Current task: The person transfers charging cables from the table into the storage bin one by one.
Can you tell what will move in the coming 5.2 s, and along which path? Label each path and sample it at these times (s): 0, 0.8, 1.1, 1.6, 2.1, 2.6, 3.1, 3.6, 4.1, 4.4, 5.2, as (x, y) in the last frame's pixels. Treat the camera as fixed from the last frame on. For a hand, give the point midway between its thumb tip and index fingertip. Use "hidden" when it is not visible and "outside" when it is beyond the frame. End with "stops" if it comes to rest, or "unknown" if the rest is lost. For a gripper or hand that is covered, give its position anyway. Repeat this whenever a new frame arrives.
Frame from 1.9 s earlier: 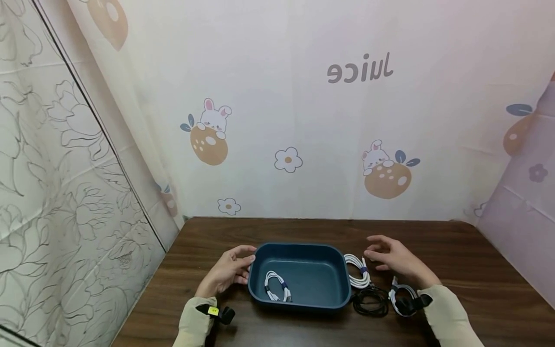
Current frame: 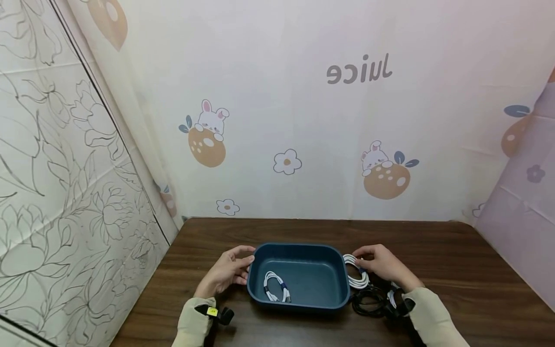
large white coiled cable with blue strap: (356, 272) (356, 271) (355, 267) (357, 263) (361, 261) (363, 260) (364, 258) (365, 257) (364, 255) (364, 255) (352, 252)
right hand: (363, 262) (364, 260) (366, 257) (370, 253) (373, 250) (376, 248) (377, 247) (378, 245) (377, 243) (376, 242) (365, 241)

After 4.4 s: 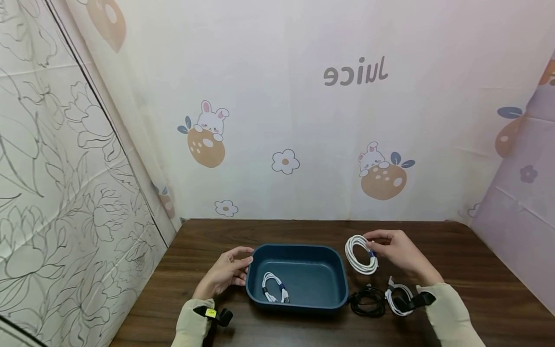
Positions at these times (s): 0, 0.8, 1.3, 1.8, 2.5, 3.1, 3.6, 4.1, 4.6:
large white coiled cable with blue strap: (362, 254) (350, 252) (338, 250) (323, 252) (306, 255) (294, 259) (289, 267) (286, 273) (283, 277)
right hand: (373, 242) (363, 241) (351, 237) (335, 239) (316, 241) (301, 246) (292, 253) (288, 259) (285, 264)

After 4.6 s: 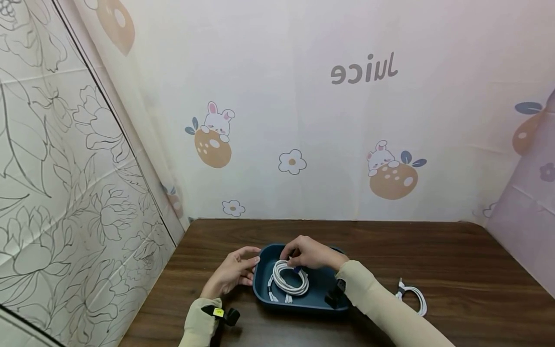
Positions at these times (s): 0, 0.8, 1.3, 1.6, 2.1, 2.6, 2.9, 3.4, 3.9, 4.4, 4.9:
right hand: (293, 265) (293, 271) (292, 269) (294, 262) (304, 248) (322, 248) (332, 248) (361, 250) (389, 248) (414, 253) (419, 275)

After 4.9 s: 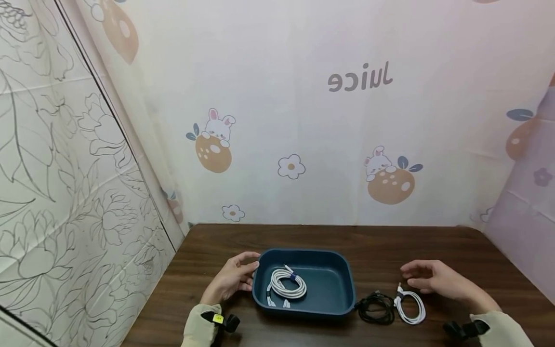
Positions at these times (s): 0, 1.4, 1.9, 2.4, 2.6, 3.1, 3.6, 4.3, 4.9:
small white coiled cable: (409, 306) (408, 305) (407, 305) (409, 301) (408, 299) (411, 296) (404, 286) (382, 265) (359, 253)
right hand: (417, 278) (415, 293) (414, 292) (416, 290) (415, 288) (418, 285) (414, 273) (393, 252) (371, 242)

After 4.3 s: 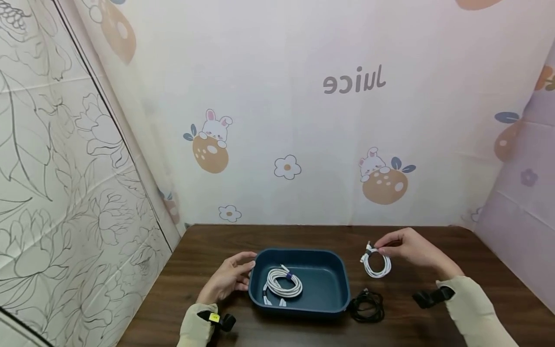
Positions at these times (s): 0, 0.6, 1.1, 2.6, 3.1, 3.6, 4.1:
small white coiled cable: (376, 261) (354, 251) (334, 247) (297, 257) (291, 260) (288, 269) (283, 274)
right hand: (387, 251) (365, 241) (347, 236) (308, 244) (300, 248) (294, 257) (288, 261)

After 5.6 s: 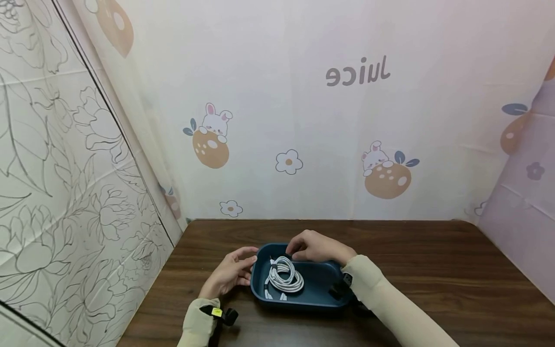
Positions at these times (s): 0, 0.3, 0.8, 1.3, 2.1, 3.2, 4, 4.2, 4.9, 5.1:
right hand: (298, 258) (307, 254) (337, 243) (374, 238) (388, 252) (378, 279) (377, 286) stops

